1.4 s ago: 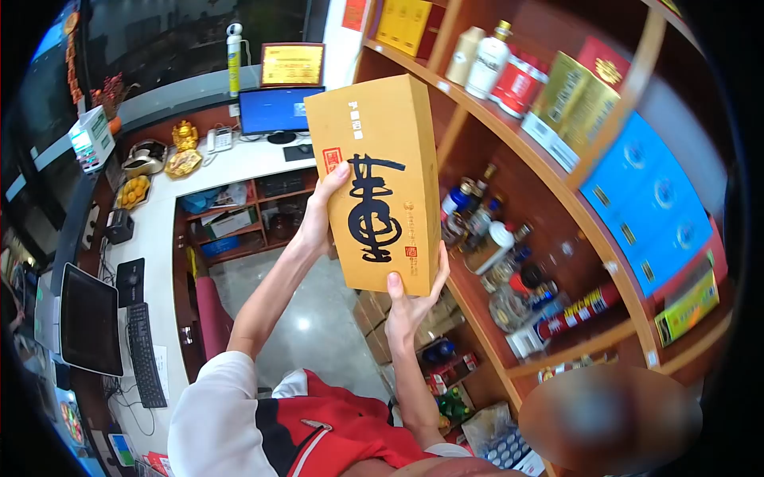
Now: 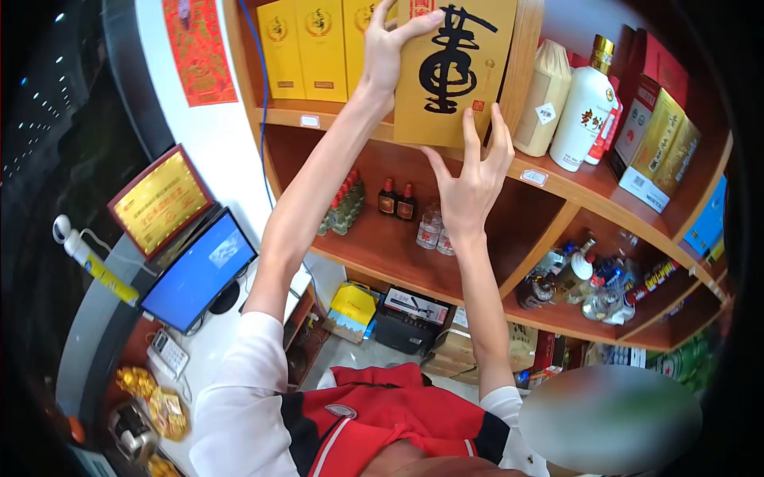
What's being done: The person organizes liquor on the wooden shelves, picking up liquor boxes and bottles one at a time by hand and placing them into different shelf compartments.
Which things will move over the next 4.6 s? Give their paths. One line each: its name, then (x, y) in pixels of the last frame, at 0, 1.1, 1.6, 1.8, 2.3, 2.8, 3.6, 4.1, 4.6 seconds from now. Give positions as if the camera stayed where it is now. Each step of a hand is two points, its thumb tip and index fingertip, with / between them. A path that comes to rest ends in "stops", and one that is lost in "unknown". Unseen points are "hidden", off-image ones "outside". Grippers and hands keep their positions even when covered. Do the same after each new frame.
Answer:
gold liquor box with black calligraphy: (454, 66) (466, 63) (470, 61) (476, 48) stops
left hand: (434, 19)/(427, 10) (455, 67)/(432, 44) (457, 61)/(421, 31) (447, 65)/(443, 63) (652, 357)/(637, 369) unknown
right hand: (433, 149)/(470, 109) (422, 99)/(450, 93) (409, 141)/(435, 130) (492, 232)/(509, 224) (642, 408)/(621, 416) (663, 406)/(648, 412) unknown

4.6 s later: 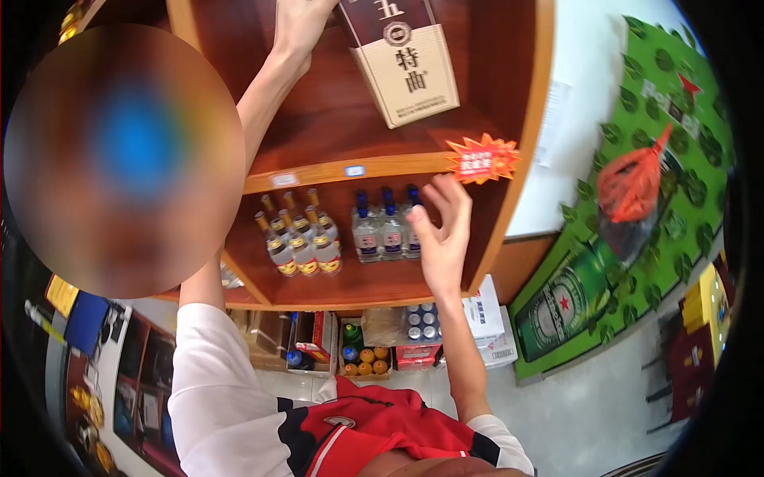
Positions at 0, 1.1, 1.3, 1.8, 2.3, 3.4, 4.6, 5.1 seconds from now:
maroon and cream liquor box: (399, 50) (88, 314) (74, 318) (54, 261) (62, 214) (71, 198) hidden hidden
left hand: outside (50, 310)/(45, 295) (42, 311)/(37, 302) (31, 258)/(35, 253) (42, 216)/(42, 207) (57, 201)/(61, 190) (137, 305)/(138, 298) (108, 158)/(104, 150)
right hand: (413, 210)/(444, 179) (107, 353)/(115, 317) (88, 347)/(98, 316) (61, 289)/(68, 261) (62, 260)/(58, 248) (67, 233)/(67, 224) (159, 348)/(168, 354) (172, 284)/(181, 292)

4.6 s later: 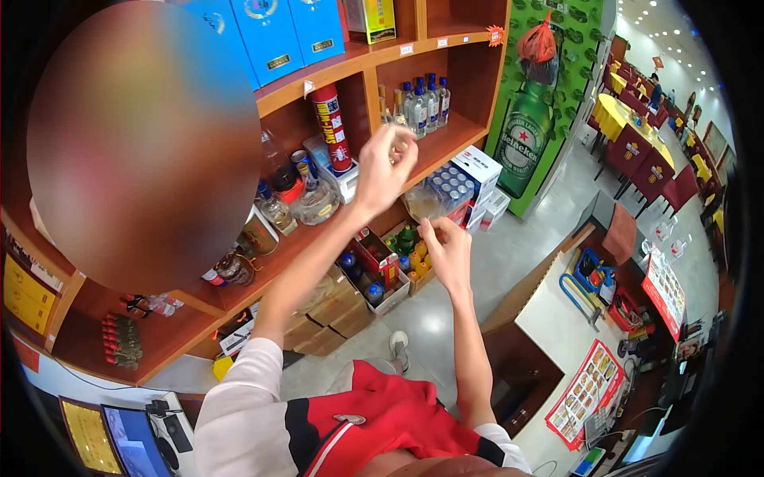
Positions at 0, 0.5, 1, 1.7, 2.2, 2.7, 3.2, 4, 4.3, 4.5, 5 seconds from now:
squat dark brown bottle with yellow cord: (235, 268) (235, 268) (235, 268) (235, 268) (229, 265) (255, 282) (431, 177) (471, 2) outside outside outside
left hand: (416, 147)/(412, 138) outside (302, 82)/(295, 69) (256, 283)/(228, 287) (246, 263)/(211, 273) (268, 280)/(244, 283) (465, 190)/(404, 174) (482, 2)/outside (464, 5)/outside (462, 6)/outside (457, 7)/outside
right hand: (424, 222)/(427, 231) (386, 146)/(392, 155) (362, 148)/(364, 157) (275, 267)/(276, 260) (234, 274)/(241, 250) (281, 304)/(263, 263) (443, 204)/(462, 162) (469, 15)/(476, 2) (455, 12)/(459, 4) (449, 13)/(461, 3) (459, 17)/(458, 7)

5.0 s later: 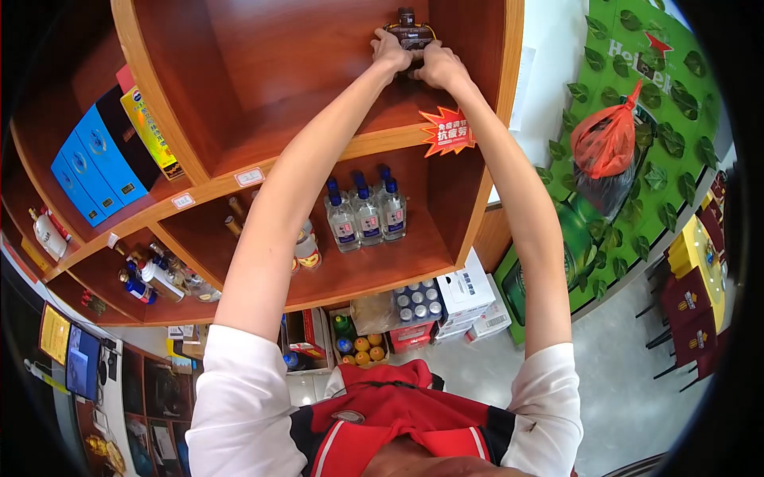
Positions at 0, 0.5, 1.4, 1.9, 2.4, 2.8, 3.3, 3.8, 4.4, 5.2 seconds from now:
squat dark brown bottle with yellow cord: (408, 39) (418, 45) stops
clear Hennessy bottle: (203, 284) (203, 284) (203, 284) (203, 284) (199, 288) (191, 313) (205, 342) (262, 296) (386, 57) (395, 65)
left hand: (428, 57)/(383, 37) (412, 53)/(378, 49) (223, 313)/(226, 311) (192, 274)/(187, 268) (178, 273)/(178, 272) (155, 287)/(163, 291) (148, 327)/(165, 322) (183, 292)/(203, 250) outside (408, 13)/(386, 15)
right hand: (410, 80)/(426, 56) (430, 63)/(435, 63) (259, 304)/(258, 299) (210, 336)/(215, 336) (212, 326)/(219, 320) (183, 332)/(192, 314) (216, 345)/(198, 337) (283, 348)/(311, 269) (391, 91)/(437, 49) (404, 93)/(434, 71)

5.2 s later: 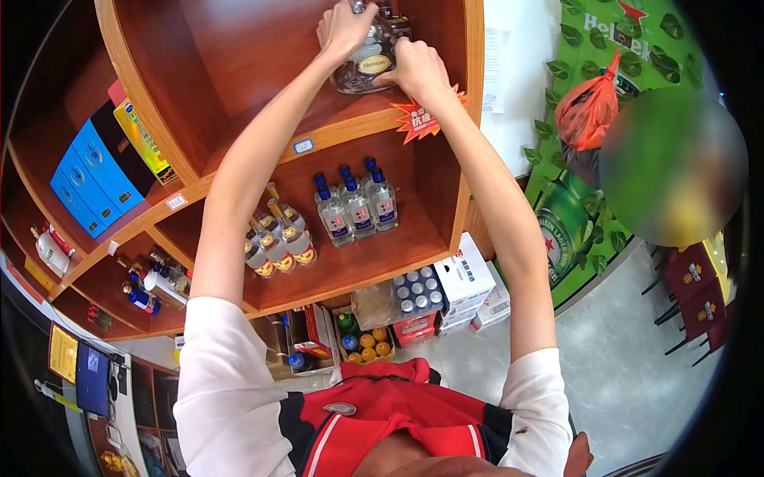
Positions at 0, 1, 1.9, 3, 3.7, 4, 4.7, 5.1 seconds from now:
clear Hennessy bottle: (366, 57) (341, 47) hidden hidden hidden hidden (334, 51) (334, 51)
clear liquor bottle with dark blue cap: hidden hidden hidden (175, 275) (193, 285) (185, 292) (197, 320) (202, 192)
left hand: (374, 7)/(355, 11) (337, 11)/(320, 20) unknown
right hand: (375, 82)/(403, 58) (307, 83)/(305, 78) unknown

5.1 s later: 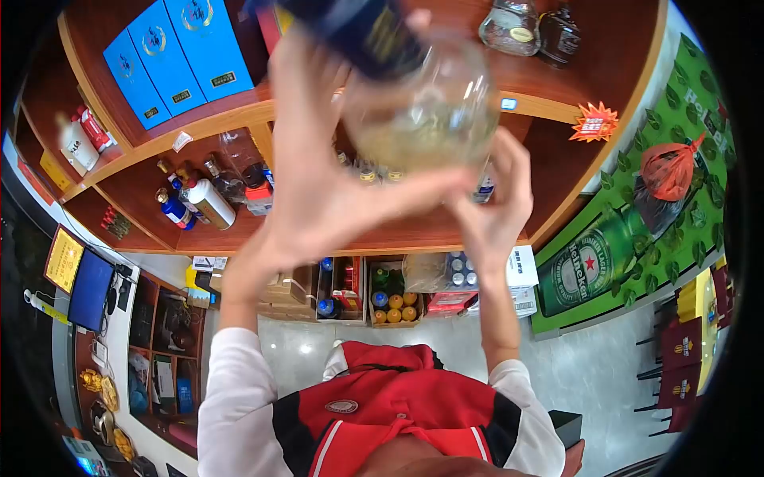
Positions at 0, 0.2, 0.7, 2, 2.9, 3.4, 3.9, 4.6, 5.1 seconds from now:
clear liquor bottle with dark blue cap: (412, 101) (526, 48) (438, 12) (420, 3) hidden hidden hidden (404, 10) (404, 10)
clear plastic bottle with orange cap: (242, 155) (242, 155) (242, 155) (242, 155) (242, 155) (240, 155) (225, 181) (382, 202) (568, 47)
left hand: (468, 209)/outside (568, 11)/outside outside outside (225, 218)/(214, 214) (248, 159)/(219, 144) (222, 181)/(208, 174) (373, 273)/(346, 172) (570, 19)/outside
right hand: (426, 183)/(484, 127) (487, 76)/(519, 49) (422, 39)/(426, 12) (395, 31)/(400, 10) (284, 273)/(286, 270) (259, 264)/(263, 266) (254, 259)/(261, 250) (366, 270)/(427, 197) (558, 49)/(594, 33)

